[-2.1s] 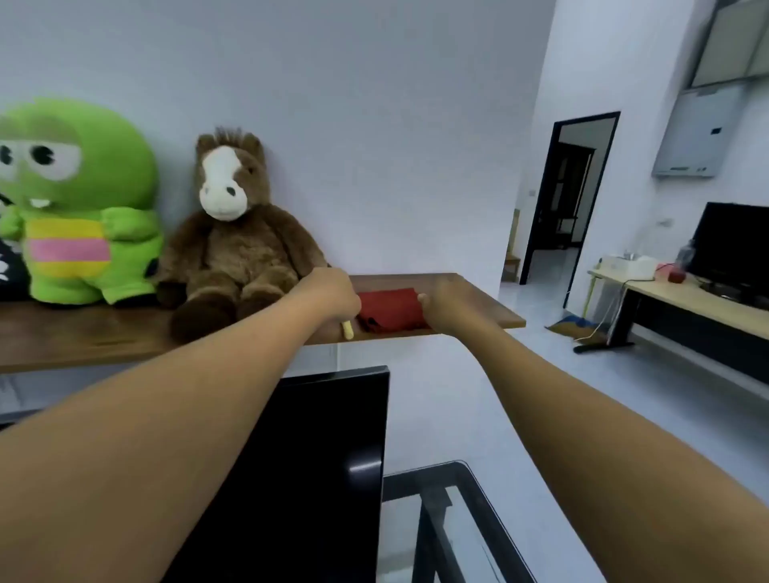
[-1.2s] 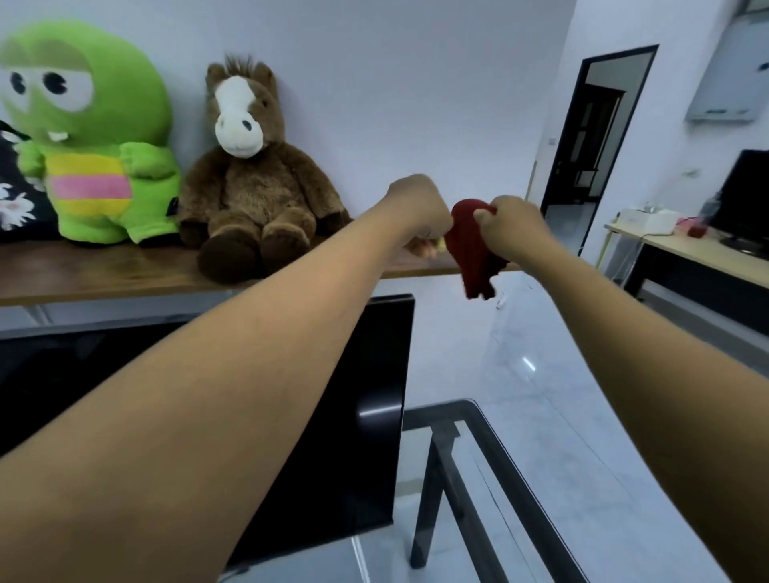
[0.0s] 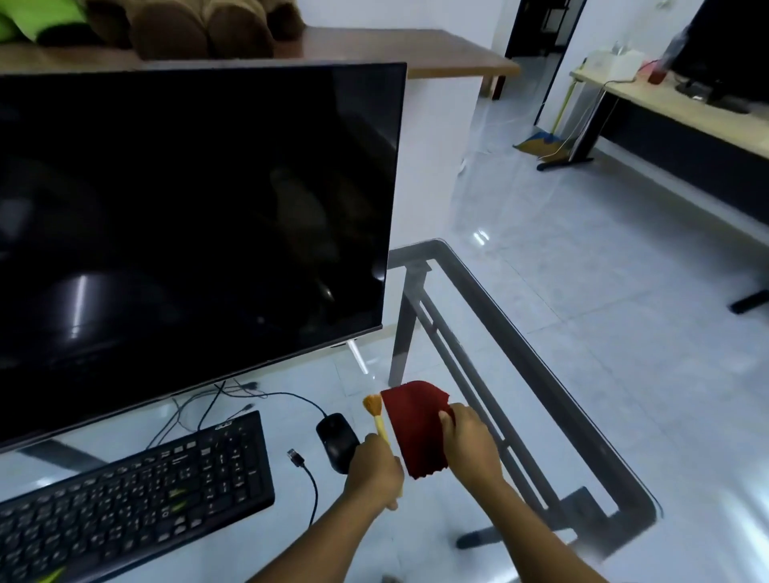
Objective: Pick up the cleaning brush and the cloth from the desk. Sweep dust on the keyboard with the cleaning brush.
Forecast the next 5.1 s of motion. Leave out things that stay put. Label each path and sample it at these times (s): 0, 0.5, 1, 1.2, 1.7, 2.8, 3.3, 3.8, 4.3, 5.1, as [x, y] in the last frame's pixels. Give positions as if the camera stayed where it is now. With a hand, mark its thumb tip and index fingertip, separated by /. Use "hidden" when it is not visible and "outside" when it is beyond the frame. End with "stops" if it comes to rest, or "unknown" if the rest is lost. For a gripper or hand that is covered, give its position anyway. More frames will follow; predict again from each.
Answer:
small brush with yellow handle: [381, 430] [385, 432] [382, 433] [379, 432] [205, 442] outside [13, 514] outside outside outside
red cloth: [418, 424] [421, 425] [443, 418] stops
left hand: [394, 458]/[386, 455] [400, 447]/[387, 453] [280, 431]/[281, 430] [197, 464]/[200, 458] outside outside outside outside outside outside
right hand: [443, 406]/[444, 414] [444, 420]/[457, 404] [382, 445]/[393, 434] [387, 443]/[391, 436] [222, 446]/[222, 450] [2, 537]/outside [20, 512]/outside outside outside outside

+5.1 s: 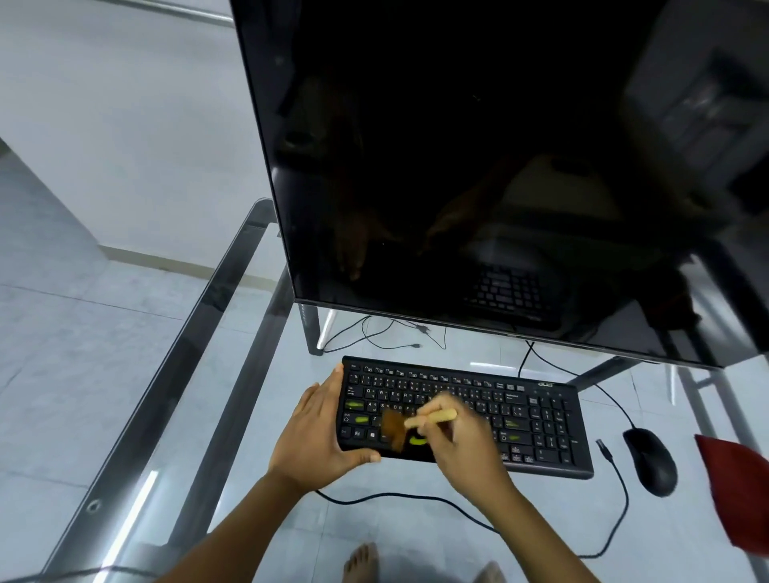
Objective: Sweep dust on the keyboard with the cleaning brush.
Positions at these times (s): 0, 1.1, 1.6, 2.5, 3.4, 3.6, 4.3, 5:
small brush with yellow handle: [419, 422] [403, 360] [451, 397] [516, 408] [511, 403] [509, 454] [535, 398] [579, 414]
left hand: [386, 454]/[344, 362] [385, 448]/[344, 364] [387, 447]/[348, 365] [447, 457]/[423, 363] [452, 457]/[426, 357] [443, 449]/[432, 358] [500, 449]/[484, 367] [511, 464]/[494, 374]
right hand: [426, 416]/[419, 421] [406, 361]/[400, 365] [465, 391]/[459, 392] [514, 399]/[515, 408] [513, 400]/[508, 405] [511, 438]/[508, 444] [549, 395]/[542, 397] [596, 414]/[590, 416]

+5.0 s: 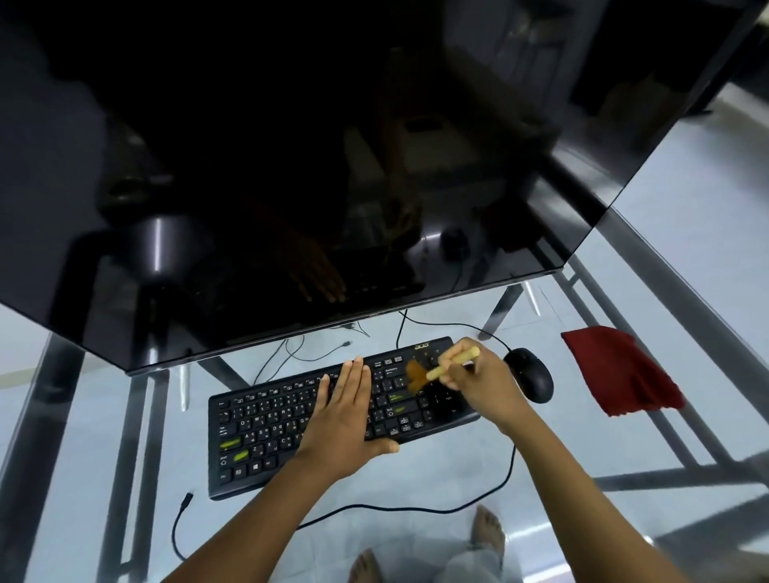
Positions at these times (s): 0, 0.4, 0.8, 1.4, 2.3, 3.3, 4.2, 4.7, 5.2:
small brush with yellow handle: [441, 368] [472, 369] [489, 384] [459, 388] [467, 355] [461, 365] [453, 333] [485, 367] [488, 384]
right hand: [456, 361]/[450, 365] [474, 371]/[467, 373] [488, 378]/[487, 384] [462, 370]/[463, 378] [478, 354]/[474, 355] [469, 367]/[462, 369] [458, 333]/[453, 339] [480, 364]/[475, 366] [487, 370]/[483, 381]

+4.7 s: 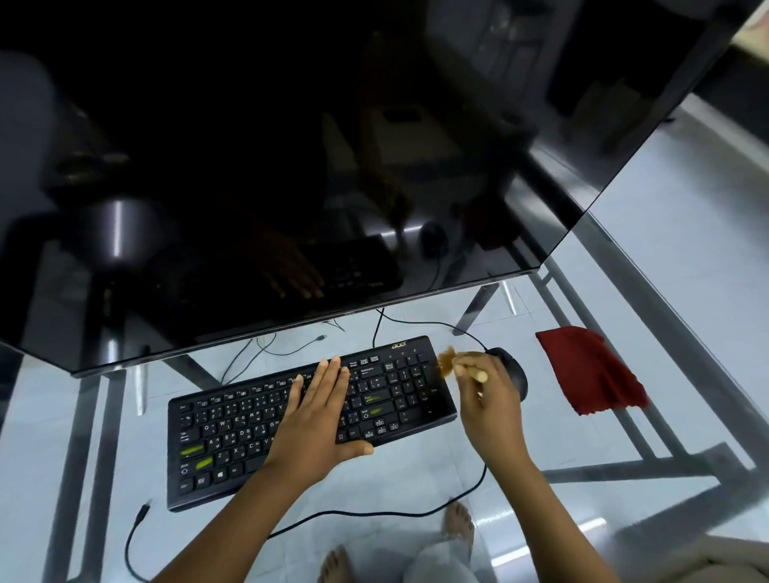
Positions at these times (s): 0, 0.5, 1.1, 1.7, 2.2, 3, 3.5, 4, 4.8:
small brush with yellow handle: [463, 369] [465, 386] [439, 397] [378, 364] [341, 398] [326, 370] [310, 370] [283, 390] [221, 378]
left hand: [377, 443]/[344, 361] [377, 446]/[344, 360] [377, 441]/[344, 359] [371, 443]/[335, 359] [342, 445]/[289, 366] [300, 457]/[246, 395] [277, 459]/[216, 396] [238, 493]/[158, 430] [232, 491]/[136, 439]
right hand: [458, 366]/[453, 368] [464, 372]/[461, 383] [436, 386]/[434, 394] [389, 350]/[387, 358] [343, 380]/[342, 389] [326, 363]/[322, 372] [312, 367]/[301, 373] [288, 387]/[278, 388] [217, 376]/[205, 378]

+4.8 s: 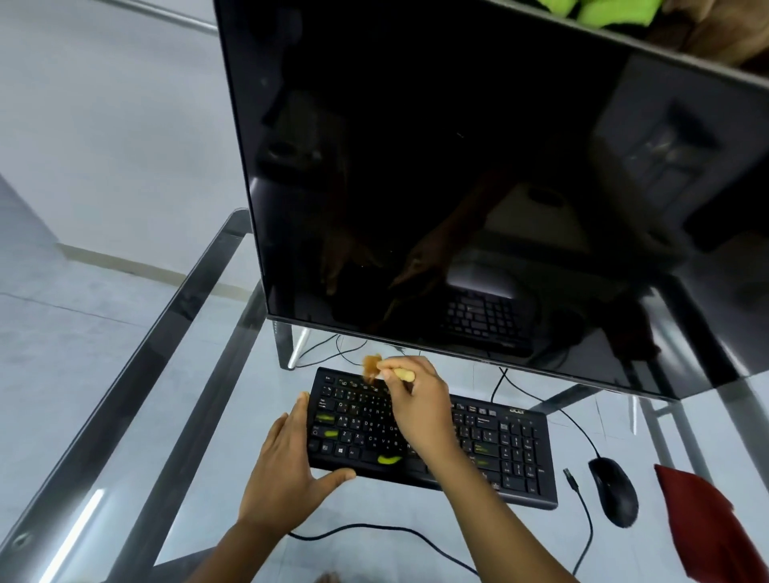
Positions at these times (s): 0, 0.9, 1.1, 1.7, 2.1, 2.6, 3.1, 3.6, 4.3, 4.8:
small brush with yellow handle: [388, 371] [410, 408] [396, 439] [381, 441] [396, 411] [367, 371] [401, 387] [431, 393] [435, 418] [455, 421]
left hand: [356, 471]/[305, 389] [355, 469]/[302, 389] [356, 470]/[304, 389] [355, 472]/[303, 389] [355, 469]/[304, 390] [355, 469]/[309, 391] [356, 469]/[310, 392] [357, 467]/[312, 393] [394, 467]/[363, 386] [419, 473]/[395, 382]
right hand: [385, 369]/[377, 365] [416, 403]/[407, 403] [403, 434]/[396, 433] [385, 430]/[382, 434] [401, 404]/[394, 411] [364, 366]/[356, 366] [403, 382]/[396, 383] [435, 393]/[427, 389] [442, 409]/[438, 411] [466, 411]/[459, 414]

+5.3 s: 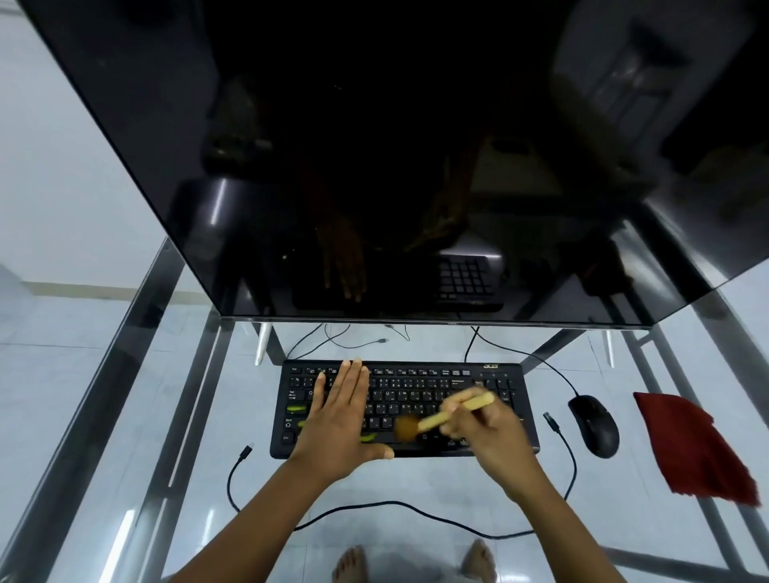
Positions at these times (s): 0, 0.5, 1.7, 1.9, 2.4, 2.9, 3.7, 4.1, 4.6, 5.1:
small brush with yellow handle: [443, 416] [461, 395] [494, 357] [489, 366] [521, 376] [535, 405] [545, 429] [573, 407] [523, 431] [563, 412]
left hand: [397, 444]/[360, 360] [397, 446]/[363, 360] [449, 447]/[424, 355] [456, 438]/[433, 359] [470, 455]/[449, 365] [481, 458]/[452, 368] [479, 455]/[451, 368] [474, 451]/[448, 363] [467, 458]/[436, 363] [475, 459]/[438, 361]
right hand: [452, 407]/[447, 410] [463, 387]/[459, 390] [495, 351]/[490, 355] [495, 359]/[488, 364] [530, 369]/[524, 374] [546, 393]/[540, 400] [557, 407]/[553, 417] [578, 400]/[569, 404] [527, 415]/[523, 421] [569, 390]/[564, 402]

